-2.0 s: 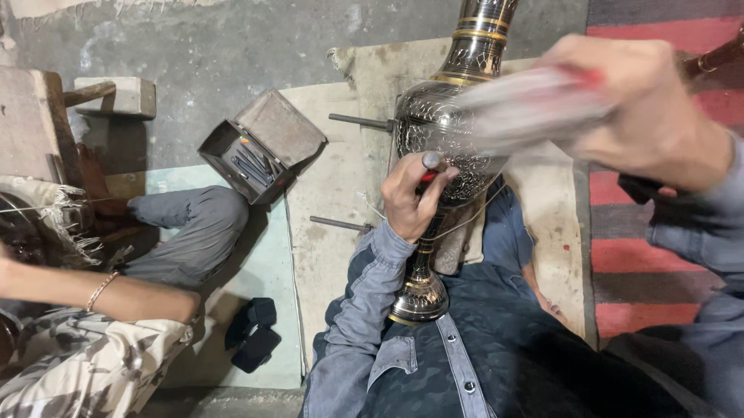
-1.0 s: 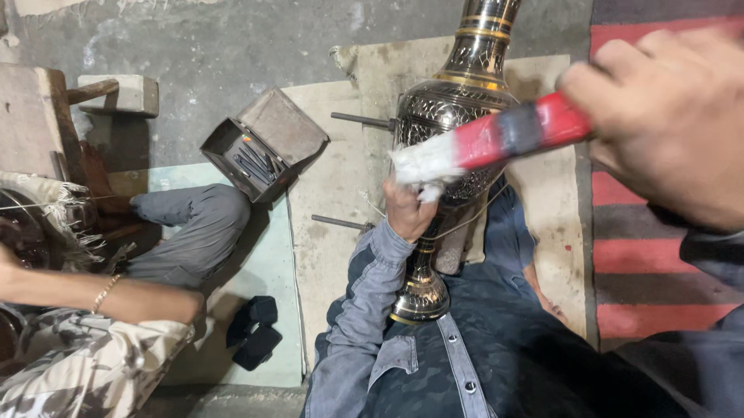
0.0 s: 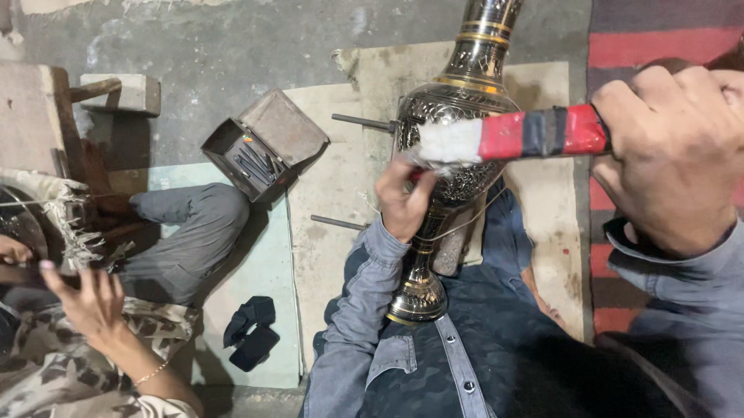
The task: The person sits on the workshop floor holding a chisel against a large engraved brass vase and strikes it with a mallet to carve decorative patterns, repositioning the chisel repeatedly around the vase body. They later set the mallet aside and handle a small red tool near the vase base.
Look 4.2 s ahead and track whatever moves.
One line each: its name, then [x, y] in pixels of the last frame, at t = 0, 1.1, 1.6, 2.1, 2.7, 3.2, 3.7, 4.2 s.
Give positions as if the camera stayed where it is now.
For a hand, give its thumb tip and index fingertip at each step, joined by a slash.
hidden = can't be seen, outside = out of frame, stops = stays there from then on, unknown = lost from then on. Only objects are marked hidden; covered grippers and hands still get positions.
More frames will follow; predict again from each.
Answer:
red and black taped mallet with white tip: [535, 132] [519, 48] [438, 118] [455, 116] [474, 135] [427, 115] [542, 136] [523, 211]
chisel with brown handle and red band: [414, 172] [408, 167] [413, 182] [415, 176] [409, 172] [404, 169] [337, 167] [351, 196]
left hand: [426, 164]/[421, 143] [433, 167]/[413, 159] [435, 171]/[415, 163] [434, 173]/[421, 168] [435, 179]/[431, 165] [430, 169]/[414, 163] [361, 164]/[336, 155] [369, 201]/[353, 189]
right hand: [602, 140]/[614, 126] [534, 104]/[505, 58] [520, 90]/[502, 60] [536, 64]/[555, 68] [543, 85]/[566, 79] [498, 57]/[522, 60] [546, 140]/[558, 134] [545, 170]/[553, 163]

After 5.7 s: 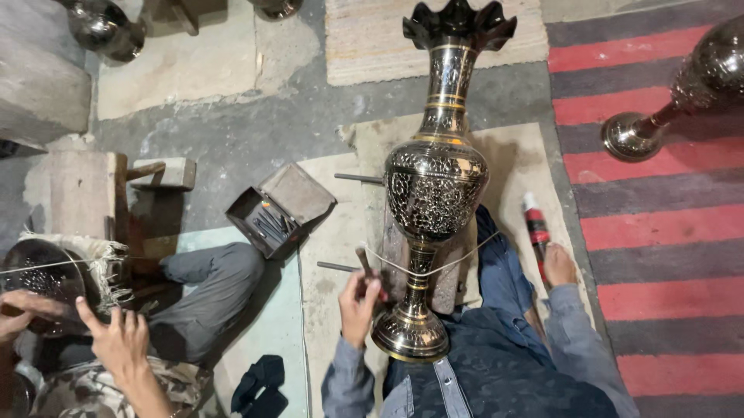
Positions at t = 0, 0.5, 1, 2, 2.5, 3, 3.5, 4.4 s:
red and black taped mallet with white tip: [538, 235] [561, 199] [553, 208] [593, 94] [556, 104] [559, 95] [559, 92] [526, 105]
chisel with brown handle and red band: [369, 271] [376, 219] [408, 135] [465, 156] [463, 152] [460, 156] [454, 153] [435, 163]
left hand: [380, 282]/[379, 274] [387, 234]/[383, 226] [423, 166]/[412, 137] [461, 181]/[468, 142] [457, 179]/[465, 143] [456, 178]/[464, 143] [453, 176]/[458, 145] [451, 176]/[452, 151]
right hand: [532, 233]/[542, 223] [510, 216]/[528, 205] [527, 217]/[543, 209] [583, 113]/[600, 102] [564, 113]/[579, 105] [573, 109]/[573, 93] [547, 106]/[555, 88] [566, 100]/[564, 90]

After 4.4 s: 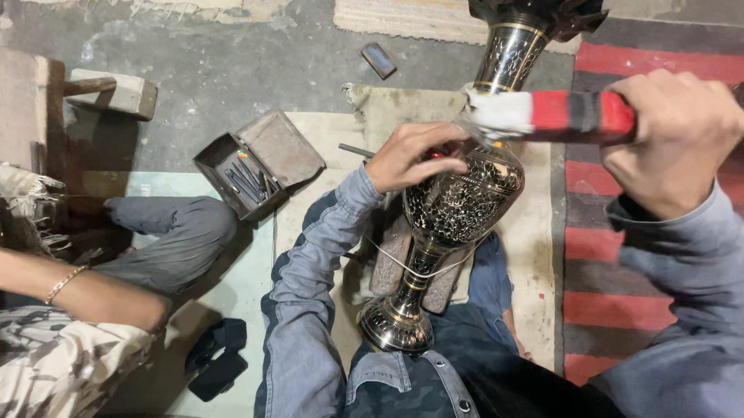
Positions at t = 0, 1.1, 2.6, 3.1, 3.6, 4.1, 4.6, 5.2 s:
red and black taped mallet with white tip: [575, 116] [514, 245] stops
chisel with brown handle and red band: [448, 151] [366, 219] [368, 220] [329, 201] [466, 322] [473, 299] [460, 289] hidden
small grey sharpening stone: [378, 59] [378, 59] [537, 129] [526, 241] stops
left hand: [461, 169]/[469, 141] [370, 231]/[362, 222] [367, 228]/[358, 219] [332, 207]/[328, 196] [434, 321]/[459, 311] [466, 299]/[466, 282] [474, 305]/[475, 294] outside
right hand: [610, 117]/[613, 106] [491, 100]/[494, 83] [527, 134]/[534, 120] [505, 257]/[509, 235] [513, 320]/[483, 280] [483, 309]/[474, 291] [476, 310]/[466, 299] [545, 243]/[545, 229]

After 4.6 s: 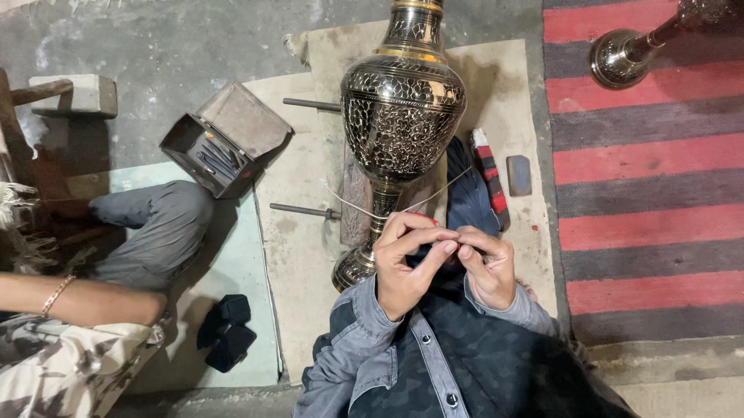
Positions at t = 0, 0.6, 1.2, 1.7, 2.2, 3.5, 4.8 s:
chisel with brown handle and red band: [439, 230] hidden hidden [359, 280] [353, 283] [315, 298] [318, 298]
left hand: [449, 242]/[448, 230] outside/[475, 417] [402, 380]/[425, 363] [367, 271]/[368, 258] [351, 268]/[349, 256] [314, 286]/[312, 280] [323, 288]/[322, 283]
right hand: [461, 249]/[451, 240] [539, 175]/[538, 160] [528, 176]/[523, 163] [526, 188]/[528, 166] [520, 182]/[520, 168] [503, 194]/[502, 186] [508, 182]/[509, 175]

